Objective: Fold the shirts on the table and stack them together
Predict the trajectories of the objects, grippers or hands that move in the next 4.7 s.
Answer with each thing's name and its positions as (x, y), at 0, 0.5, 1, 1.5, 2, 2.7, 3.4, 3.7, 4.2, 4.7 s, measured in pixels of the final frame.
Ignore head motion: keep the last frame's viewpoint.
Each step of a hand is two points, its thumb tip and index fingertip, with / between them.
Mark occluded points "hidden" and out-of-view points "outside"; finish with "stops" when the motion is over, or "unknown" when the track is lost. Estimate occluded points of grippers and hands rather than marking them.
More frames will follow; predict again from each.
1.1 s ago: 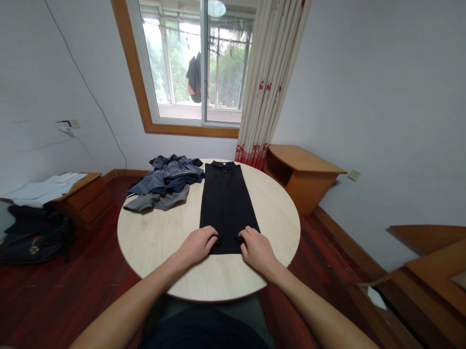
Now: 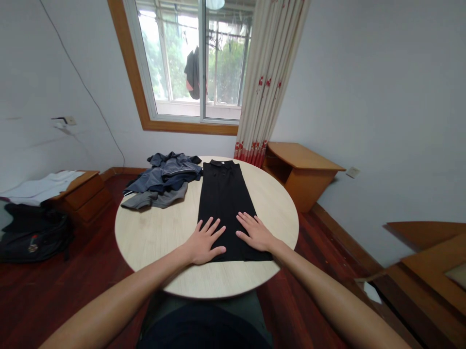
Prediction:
black polo shirt: (226, 207) (231, 223) (231, 225) (227, 201) (224, 203) (226, 222) (226, 230) stops
left hand: (226, 251)/(226, 229) (199, 218)/(210, 217) (205, 241)/(212, 240) (204, 187)/(205, 191) (201, 215)/(199, 205) (203, 243)/(205, 233) (200, 194)/(196, 190) (200, 187)/(198, 181) (200, 190)/(197, 184) (219, 214)/(212, 203)
right hand: (236, 233)/(236, 218) (261, 212)/(251, 206) (259, 235)/(253, 233) (250, 197)/(253, 202) (250, 209)/(254, 208) (259, 237)/(262, 235) (236, 193)/(235, 190) (240, 189)/(240, 185) (240, 190)/(240, 187) (228, 201)/(228, 192)

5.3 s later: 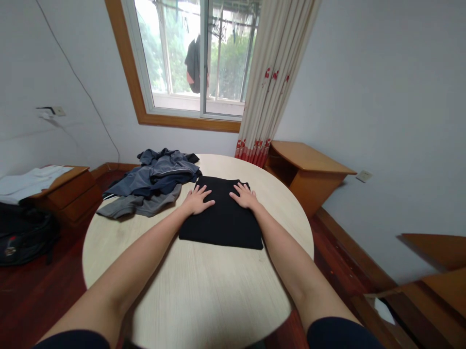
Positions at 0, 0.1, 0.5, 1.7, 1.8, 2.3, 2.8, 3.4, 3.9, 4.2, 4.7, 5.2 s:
black polo shirt: (221, 212) (222, 210) (222, 206) (223, 223) (223, 229) (227, 230) (226, 230) (225, 229) (226, 217) (226, 214) (220, 196) (218, 196)
left hand: (215, 202)/(211, 192) (214, 198)/(209, 189) (202, 211)/(199, 200) (217, 247)/(216, 232) (222, 232)/(219, 222) (210, 199)/(205, 189) (195, 203)/(188, 198) (181, 233)/(200, 221) (192, 226)/(206, 214) (197, 222)/(208, 220) unknown
right hand: (230, 193)/(234, 186) (232, 188)/(235, 183) (246, 200)/(246, 195) (228, 228)/(235, 221) (223, 217)/(228, 210) (226, 196)/(230, 187) (246, 198)/(250, 200) (250, 212)/(250, 202) (254, 210)/(246, 201) (259, 216)/(242, 207) (244, 201)/(242, 200) (242, 199)/(244, 203)

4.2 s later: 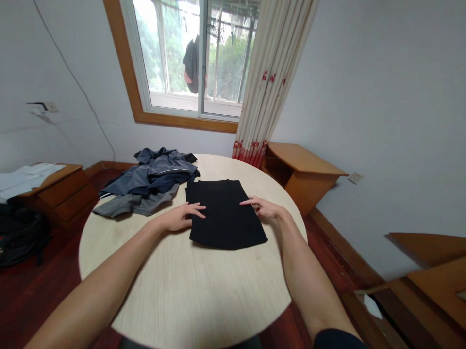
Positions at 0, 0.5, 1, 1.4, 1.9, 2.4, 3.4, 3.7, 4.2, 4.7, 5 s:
black polo shirt: (224, 213) (217, 196) (216, 195) (216, 195) (219, 202) (219, 210) (219, 206) (218, 203) (220, 208) stops
right hand: (256, 215)/(239, 206) (241, 200)/(240, 199) (239, 198)/(241, 203) (243, 195)/(251, 203) (246, 207)/(256, 204) (240, 204)/(240, 197) (248, 208)/(245, 197) (249, 211)/(244, 195) (251, 218)/(244, 202) (242, 189)/(245, 187) (242, 190)/(244, 186)

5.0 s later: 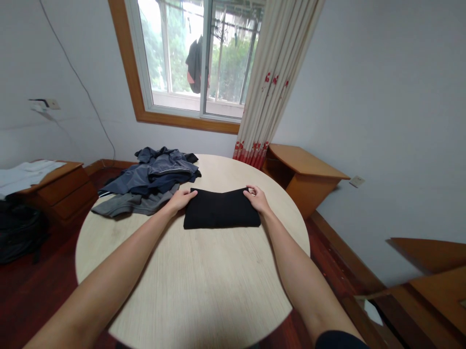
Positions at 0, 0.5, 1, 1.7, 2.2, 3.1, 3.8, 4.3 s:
black polo shirt: (221, 208) (221, 208) (220, 209) (219, 208) (217, 209) (219, 208) (219, 205) (230, 196)
right hand: (243, 191)/(245, 187) (246, 191)/(248, 187) (244, 193)/(246, 188) (246, 192)/(246, 188) (216, 207)/(216, 195) (233, 200)/(233, 194) (234, 201)/(235, 193) (234, 209)/(235, 194)

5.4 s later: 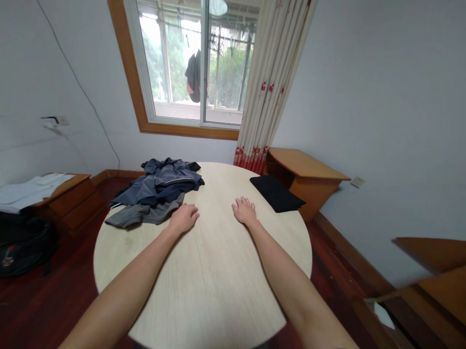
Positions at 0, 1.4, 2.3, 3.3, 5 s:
gray-blue polo shirt with white trim: (165, 179) (164, 177) (197, 200) (213, 205) (220, 207)
left hand: (197, 211)/(198, 210) (152, 185)/(155, 187) (218, 217)/(221, 222) (173, 205)/(178, 190) (182, 206)/(181, 196)

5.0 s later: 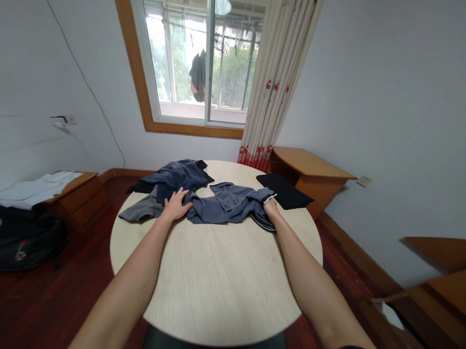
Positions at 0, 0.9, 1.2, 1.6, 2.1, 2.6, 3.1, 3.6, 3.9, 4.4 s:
gray-blue polo shirt with white trim: (229, 204) (229, 211) (200, 200) (195, 195) (235, 165) (235, 222) (228, 220) (235, 222) (235, 228) (232, 233)
left hand: (192, 203)/(191, 193) (221, 207)/(219, 199) (178, 183)/(177, 185) (176, 187)/(172, 185) (145, 123)/(142, 126) (191, 165)/(187, 163) (209, 224)/(214, 221) (191, 231)/(195, 233) (173, 258)/(176, 263) (198, 300)/(200, 294)

